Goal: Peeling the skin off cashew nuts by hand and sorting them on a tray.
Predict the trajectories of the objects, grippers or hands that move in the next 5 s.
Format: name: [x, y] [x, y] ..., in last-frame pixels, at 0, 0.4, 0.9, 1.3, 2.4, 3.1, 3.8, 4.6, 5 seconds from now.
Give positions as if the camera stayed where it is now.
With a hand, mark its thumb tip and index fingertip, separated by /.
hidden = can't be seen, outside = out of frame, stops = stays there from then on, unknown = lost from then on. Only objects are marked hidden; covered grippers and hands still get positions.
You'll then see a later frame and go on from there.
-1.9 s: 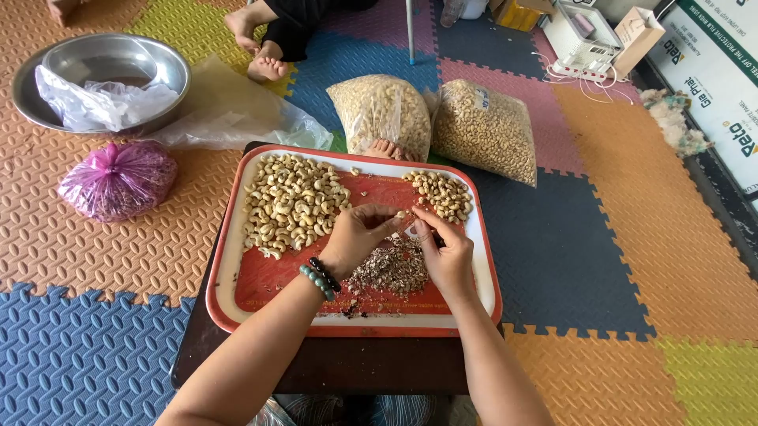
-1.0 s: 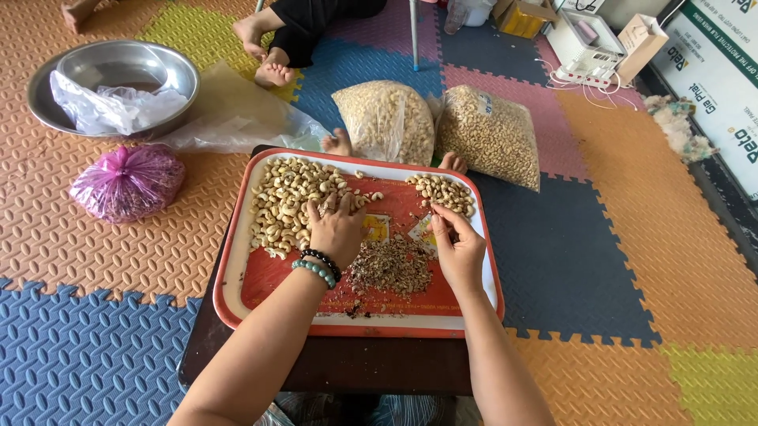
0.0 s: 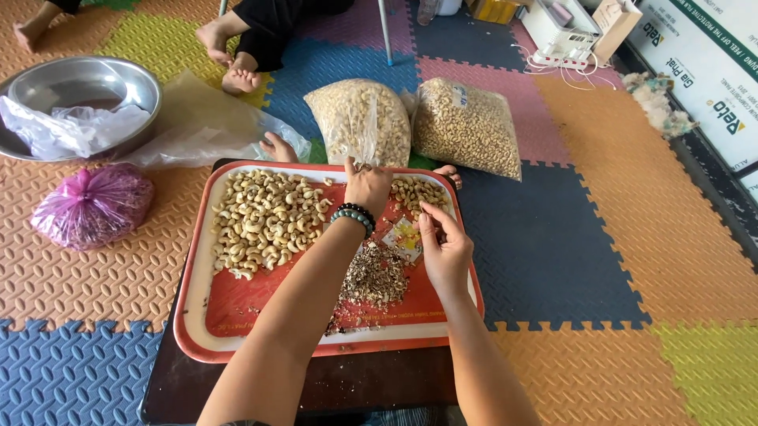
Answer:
small peeling knife: [435, 231] [415, 233] [394, 246] [396, 246] [399, 243] [436, 232] [446, 226] [404, 243] [406, 245]
cashew nut: hidden [384, 206] [374, 226] [377, 225] [376, 225] hidden hidden hidden hidden
left hand: [371, 183]/[380, 186] [379, 208]/[381, 200] [367, 226]/[374, 218] [369, 234]/[377, 215] [370, 234]/[375, 221] [326, 214]/[330, 200] [395, 199]/[394, 192] [369, 252]/[368, 243] [362, 244]/[363, 236]
right hand: [425, 216]/[421, 205] [402, 226]/[399, 213] [382, 242]/[379, 230] [384, 242]/[384, 222] [388, 236]/[385, 220] [422, 218]/[419, 206] [434, 212]/[442, 189] [373, 248]/[391, 211] [374, 243]/[395, 203]

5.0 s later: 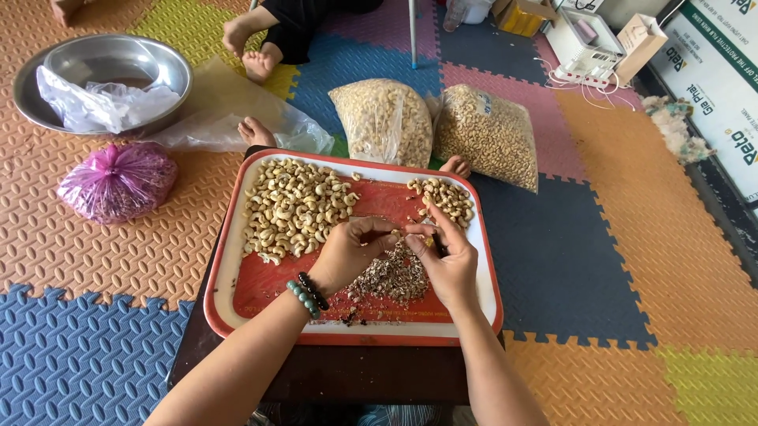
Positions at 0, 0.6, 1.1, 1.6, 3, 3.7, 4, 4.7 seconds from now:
small peeling knife: [437, 243] [444, 240] [493, 225] [465, 235] [408, 244] stops
cashew nut: hidden hidden hidden [423, 218] [389, 225] stops
left hand: [393, 239]/[393, 231] [387, 223]/[384, 226] [423, 211]/[427, 211] [419, 219]/[418, 209] [387, 232]/[385, 215] [384, 229]/[387, 218] [384, 231]/[387, 221] [384, 232]/[385, 226]
right hand: [407, 238]/[429, 201] [421, 232]/[439, 203] [480, 215]/[501, 190] [453, 219]/[448, 203] [397, 240]/[393, 221] [400, 238]/[395, 223] [398, 239]/[392, 224] [394, 240]/[389, 224]

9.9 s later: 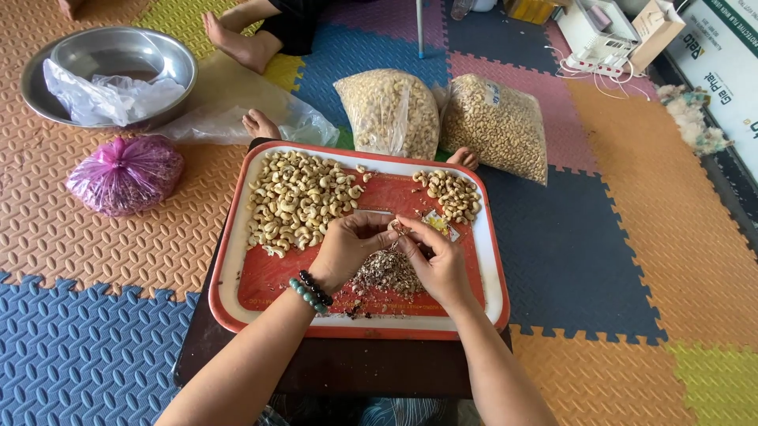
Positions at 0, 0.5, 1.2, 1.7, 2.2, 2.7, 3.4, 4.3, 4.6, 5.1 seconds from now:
small peeling knife: [415, 240] [415, 241] [412, 241] [413, 243] [414, 243] [428, 236] [483, 221] [424, 236] [417, 239] [417, 239]
left hand: [394, 234]/[390, 221] [396, 236]/[392, 219] [400, 241]/[390, 229] [394, 240]/[390, 224] [396, 240]/[391, 223] [394, 237]/[388, 221] [405, 181]/[412, 174] [392, 220]/[390, 218] [386, 217]/[386, 218] [394, 229]/[393, 217]
right hand: [402, 236]/[399, 218] [403, 238]/[400, 219] [409, 236]/[397, 219] [399, 239]/[395, 222] [401, 237]/[396, 220] [418, 225]/[409, 211] [471, 207]/[475, 189] [410, 232]/[406, 213] [405, 235]/[400, 219] [404, 234]/[398, 222]

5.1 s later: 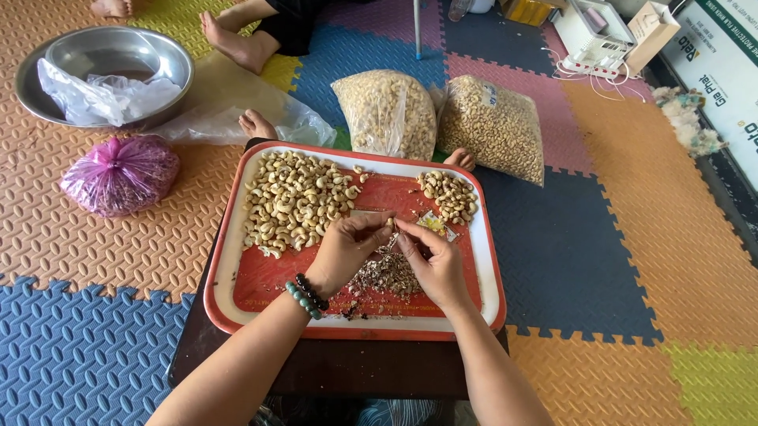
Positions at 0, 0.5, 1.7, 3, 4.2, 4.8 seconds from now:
small peeling knife: [412, 240] [411, 242] [410, 244] [409, 247] [447, 235] [487, 228]
cashew nut: [390, 222] [389, 224] [387, 226] [385, 229] [374, 218] hidden
left hand: [390, 230]/[389, 218] [387, 232]/[389, 221] [381, 232]/[386, 220] [380, 227]/[383, 222] [367, 214]/[371, 220] [413, 187]/[426, 183]
right hand: [400, 235]/[394, 223] [399, 235]/[394, 225] [397, 236]/[391, 227] [396, 245]/[390, 233] [435, 223]/[430, 208] [479, 213]/[480, 196]

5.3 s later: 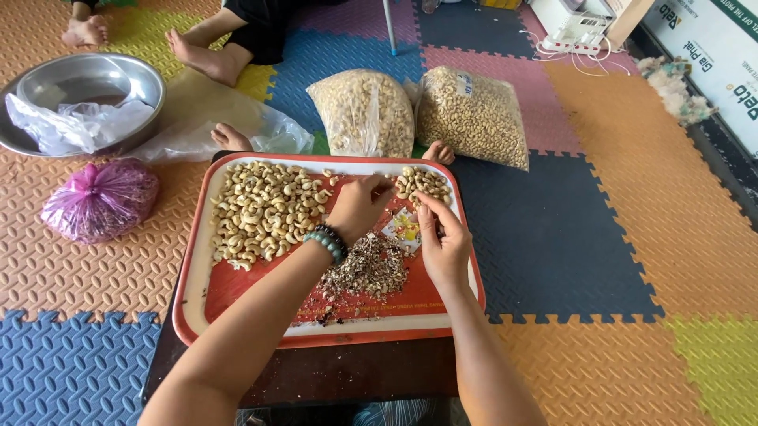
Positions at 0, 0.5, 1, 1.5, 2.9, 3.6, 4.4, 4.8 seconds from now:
small peeling knife: [435, 222] [376, 242] [371, 247] stops
cashew nut: [394, 186] [353, 226] [348, 234] [349, 237] [349, 228] [351, 232] [351, 237] [348, 238]
left hand: [391, 193]/[390, 187] [345, 227]/[348, 215] [340, 230]/[346, 223] [341, 233]/[346, 225] [341, 235]/[345, 220] [345, 241]/[346, 221] [350, 246]/[352, 223] [350, 246]/[349, 224]
right hand: [424, 208]/[416, 194] [362, 238]/[358, 225] [359, 243]/[353, 231] [359, 245]/[352, 237] [361, 241]/[356, 225] [357, 243]/[354, 229] stops

